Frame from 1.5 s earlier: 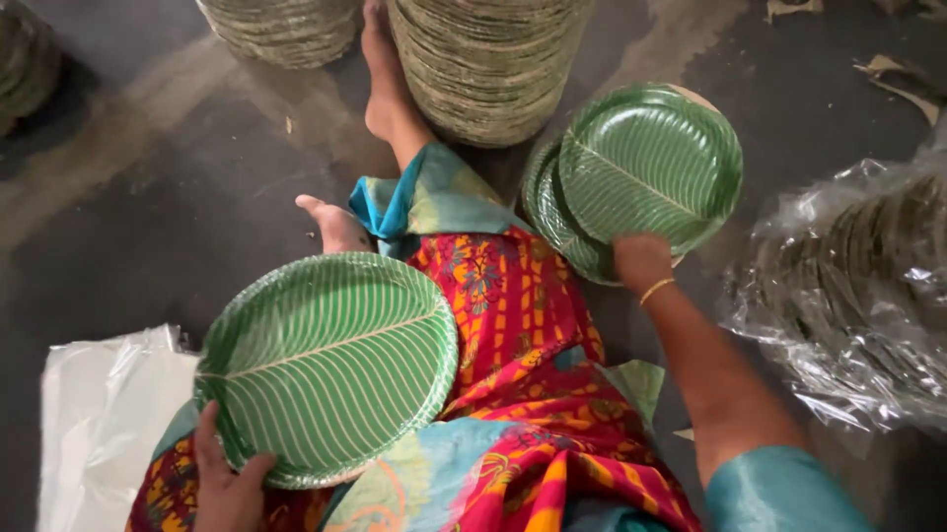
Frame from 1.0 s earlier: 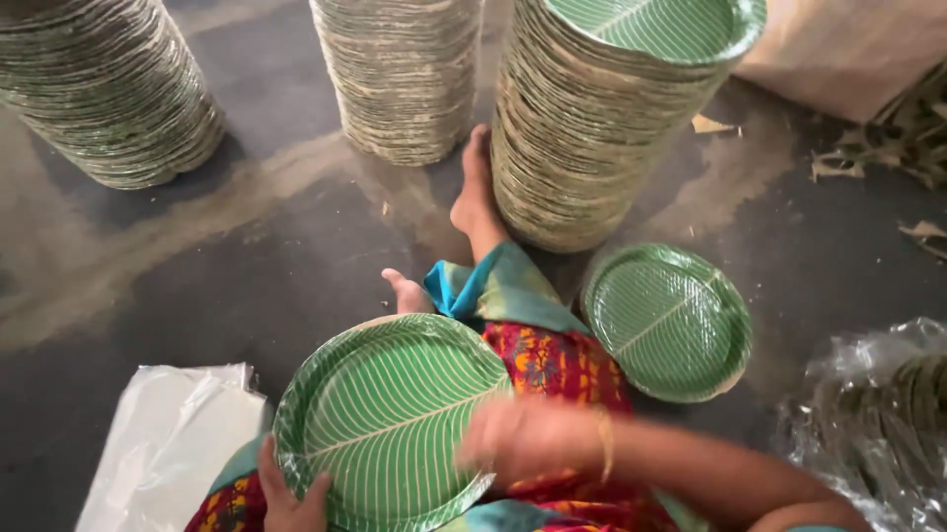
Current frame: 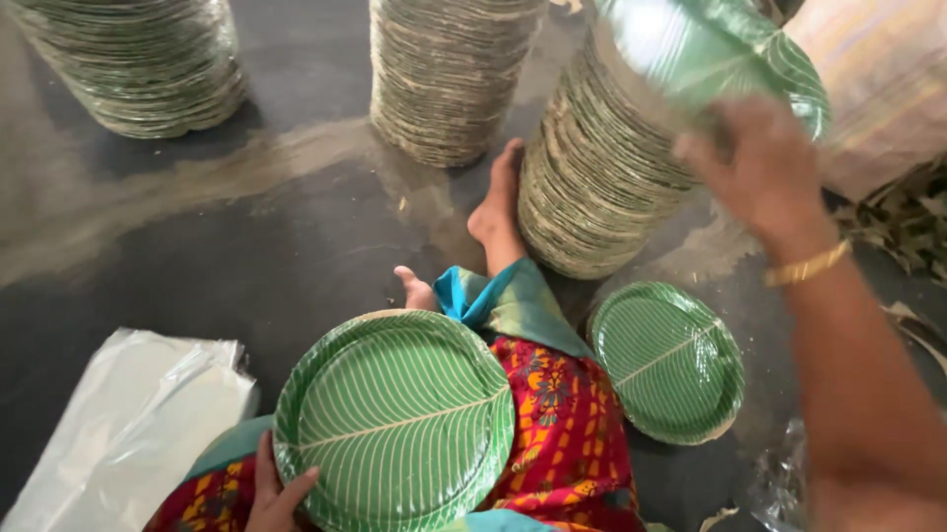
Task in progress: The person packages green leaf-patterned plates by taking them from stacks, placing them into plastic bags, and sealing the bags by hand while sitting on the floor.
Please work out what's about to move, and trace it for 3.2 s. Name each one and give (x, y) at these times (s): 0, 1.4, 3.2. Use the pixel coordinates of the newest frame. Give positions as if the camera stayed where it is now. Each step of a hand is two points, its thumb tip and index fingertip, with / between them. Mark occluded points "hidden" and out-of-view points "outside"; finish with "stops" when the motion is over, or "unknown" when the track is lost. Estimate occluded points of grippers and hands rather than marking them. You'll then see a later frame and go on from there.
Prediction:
small stack of green leaf-patterned plates: (394, 423) (585, 405) hidden
green leaf-patterned plate: (703, 52) (589, 396) hidden
left hand: (310, 475)/(258, 435) (535, 442)/(514, 397) outside
right hand: (713, 117)/(720, 111) (537, 401)/(551, 354) unknown

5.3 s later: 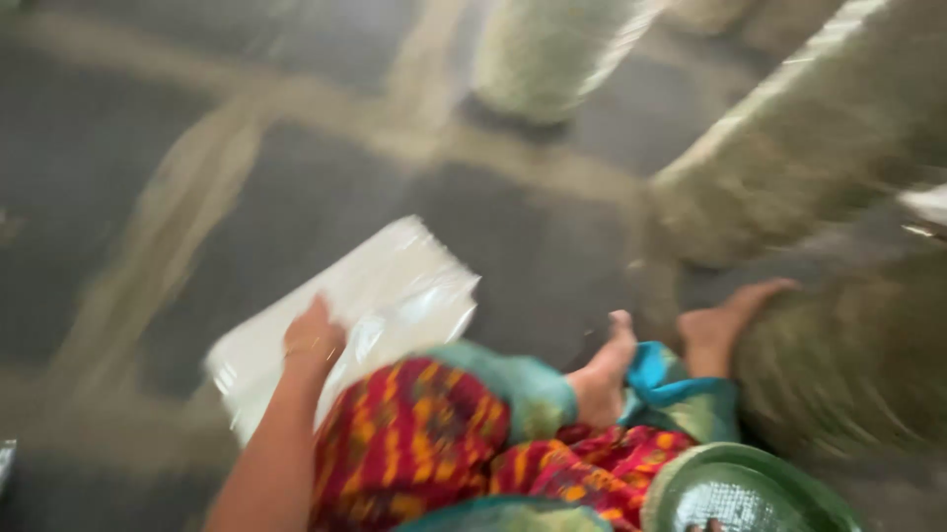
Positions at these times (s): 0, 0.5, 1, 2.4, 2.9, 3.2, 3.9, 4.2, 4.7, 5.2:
small stack of green leaf-patterned plates: hidden (751, 503) outside outside outside outside outside outside outside (767, 517)
clear plastic bag: (370, 310) (434, 326) (519, 403) (558, 419) (561, 435) (568, 422) (504, 367) (541, 417) (617, 301) (694, 490)
left hand: (334, 319)/(323, 296) (525, 339)/(518, 336) (491, 467)/(515, 448) (595, 312)/(588, 307) (594, 395)/(568, 387) (572, 388)/(545, 385) (514, 236)/(505, 242) (618, 317)/(608, 296) (515, 277)/(535, 265) (568, 481)/(597, 478)

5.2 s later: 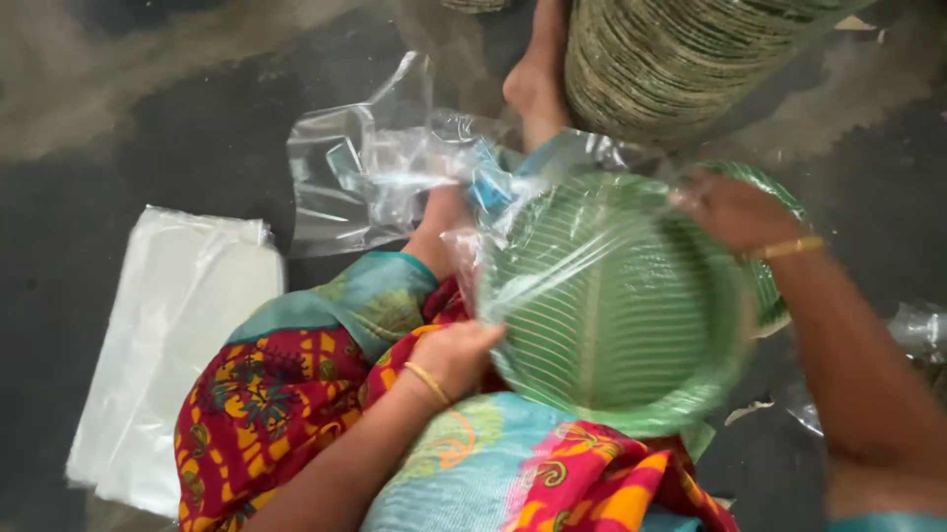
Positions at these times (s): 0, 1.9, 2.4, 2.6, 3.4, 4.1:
small stack of green leaf-patterned plates: (610, 300) outside hidden hidden hidden hidden
clear plastic bag: (592, 273) outside hidden hidden hidden hidden
small stack of green leaf-patterned plates: hidden outside outside outside (448, 352) (397, 368)
right hand: (663, 204)/(671, 197) outside outside outside (455, 365)/(434, 364) (495, 397)/(485, 395)

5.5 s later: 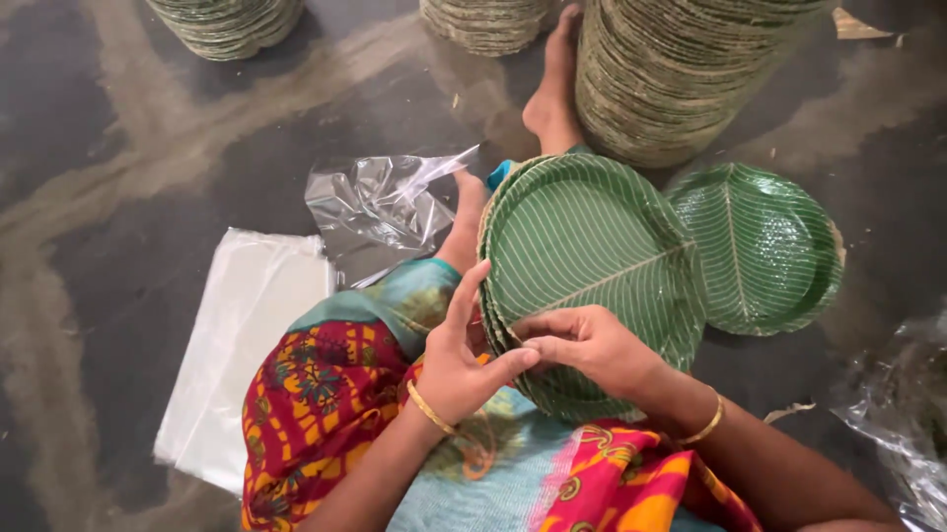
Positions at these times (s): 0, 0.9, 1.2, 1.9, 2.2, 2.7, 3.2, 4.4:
clear plastic bag: (380, 210) (380, 210) (380, 210) (380, 210) (380, 210) (355, 199) (355, 258) (386, 312)
small stack of green leaf-patterned plates: (592, 281) (579, 263) (578, 261) (578, 254) (625, 294) (627, 276) (634, 272) (616, 285)
green leaf-patterned plate: hidden outside outside (508, 221) hidden hidden hidden hidden
left hand: (527, 350)/(486, 262) (499, 308)/(482, 255) (500, 309)/(482, 258) (521, 300)/(494, 249) (538, 296)/(503, 238) (388, 236)/(388, 240) (431, 323)/(441, 312) (421, 350)/(422, 342)
right hand: (536, 346)/(517, 335) outside outside (567, 342)/(568, 328) (582, 354)/(567, 310) (587, 346)/(571, 300) (563, 339)/(548, 291) (451, 329)/(453, 326)

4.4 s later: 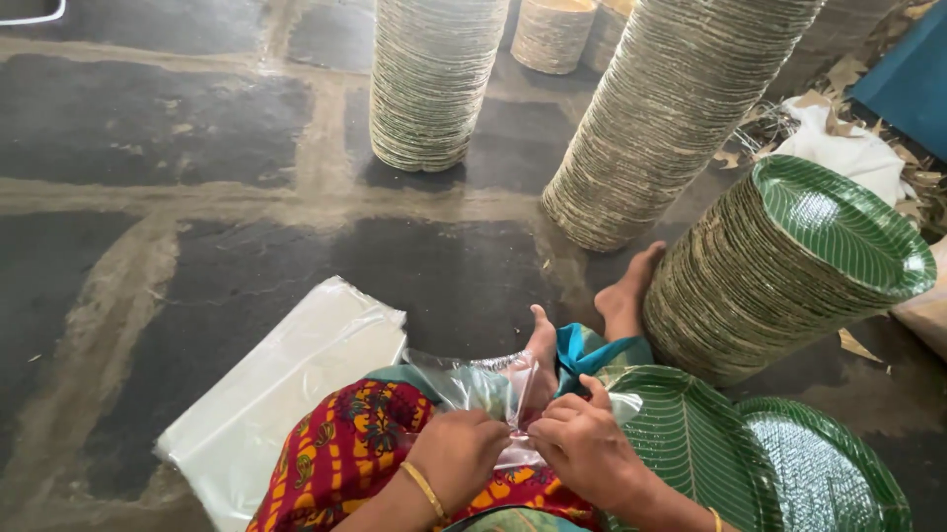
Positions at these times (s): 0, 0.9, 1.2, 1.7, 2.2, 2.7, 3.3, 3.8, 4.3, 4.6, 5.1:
clear plastic bag: (496, 399) (464, 404) (479, 389) (501, 362) (566, 332) (592, 434) (572, 484) (677, 385) outside hidden hidden
small stack of green leaf-patterned plates: (684, 451) (684, 451) (684, 451) (684, 451) (684, 451) (632, 421) (659, 494) (852, 390) outside hidden hidden
left hand: (503, 446)/(504, 440) (487, 422)/(485, 419) (444, 342)/(440, 344) (486, 335)/(488, 323) (517, 352)/(524, 322) (490, 452)/(512, 433) (466, 439)/(481, 422) unknown
right hand: (534, 439)/(535, 437) (504, 431)/(505, 403) (509, 462)/(507, 451) (534, 327)/(533, 316) (660, 361)/(665, 319) (703, 495)/(716, 465) (696, 494)/(703, 441) (800, 497)/(803, 465) outside outside (791, 255)/(795, 256)

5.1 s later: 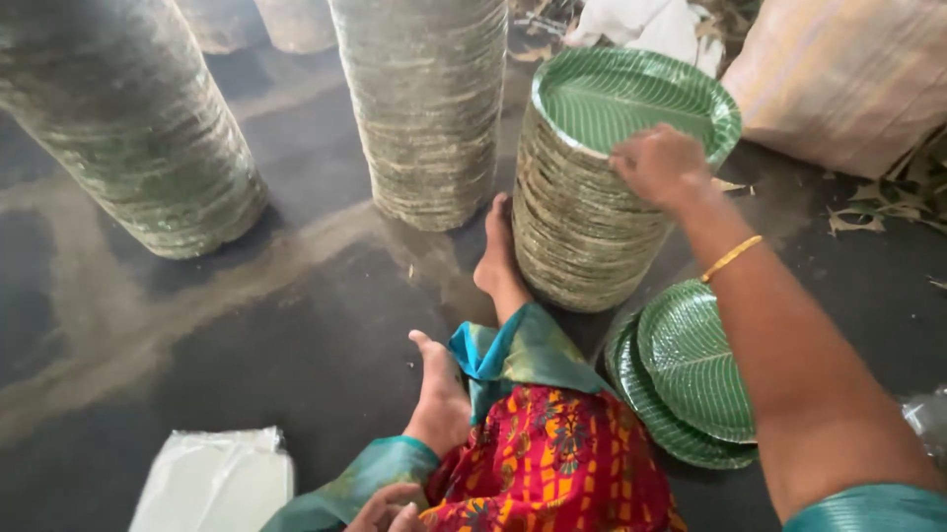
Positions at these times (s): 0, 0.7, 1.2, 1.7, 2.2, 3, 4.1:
small stack of green leaf-patterned plates: (636, 106) (642, 110) (640, 105) (439, 457) (443, 486) (395, 507) (416, 485)
green leaf-patterned plate: hidden hidden hidden hidden hidden (732, 353) (661, 371)
green leaf-patterned plate: hidden hidden hidden (624, 134) (624, 134) hidden (597, 117)
left hand: (414, 505)/(412, 481) (474, 481)/(475, 462) (466, 479)/(470, 466) (391, 471)/(359, 433) (414, 504)/(367, 444) outside/(263, 522) outside/(316, 514)
right hand: (615, 159)/(620, 156) (603, 153)/(609, 151) (609, 133)/(613, 137) outside/(431, 516) (463, 509)/(428, 485) (643, 409)/(635, 398) (596, 163)/(605, 153)

